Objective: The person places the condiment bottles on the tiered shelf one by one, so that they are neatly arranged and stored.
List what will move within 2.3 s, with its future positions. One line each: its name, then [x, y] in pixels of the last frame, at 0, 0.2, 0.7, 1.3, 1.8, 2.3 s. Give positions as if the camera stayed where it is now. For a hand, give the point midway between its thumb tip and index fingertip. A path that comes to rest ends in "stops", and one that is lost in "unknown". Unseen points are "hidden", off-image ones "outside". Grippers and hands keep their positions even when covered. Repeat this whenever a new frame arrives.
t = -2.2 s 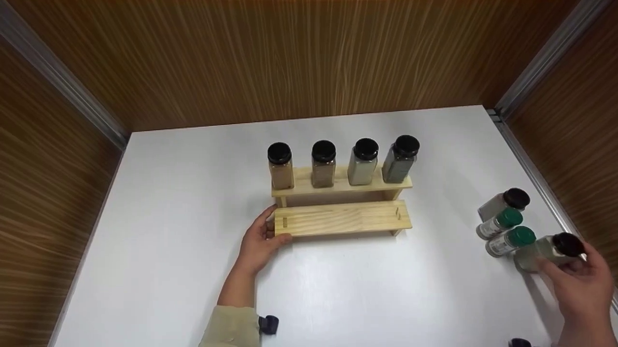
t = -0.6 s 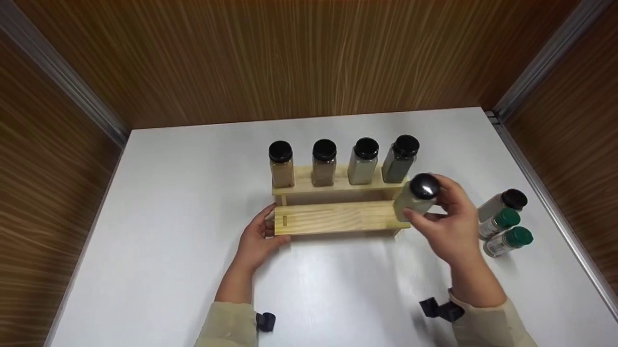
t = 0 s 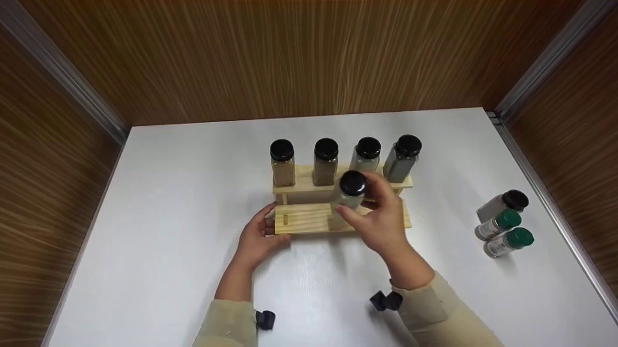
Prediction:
black-capped bottle of pale green spice: [349, 192] [332, 194] [300, 202] [285, 210] stops
right hand: [351, 189] [333, 190] [301, 198] [287, 205] [288, 206] [351, 205]

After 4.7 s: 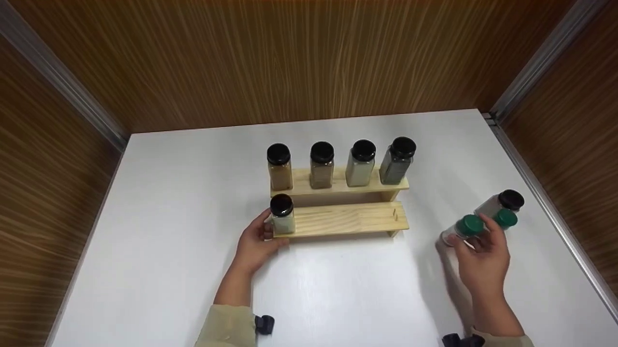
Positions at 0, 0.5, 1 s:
small green-capped spice bottle: [463, 230] [428, 216] [377, 207]
right hand: [469, 223] [433, 209] [381, 200]

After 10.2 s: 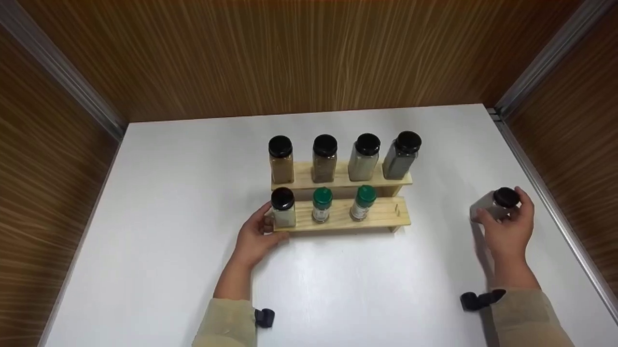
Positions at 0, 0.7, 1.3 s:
black-capped bottle of gray spice: [494, 205] [454, 210] [431, 202]
right hand: [502, 197] [461, 199] [436, 195]

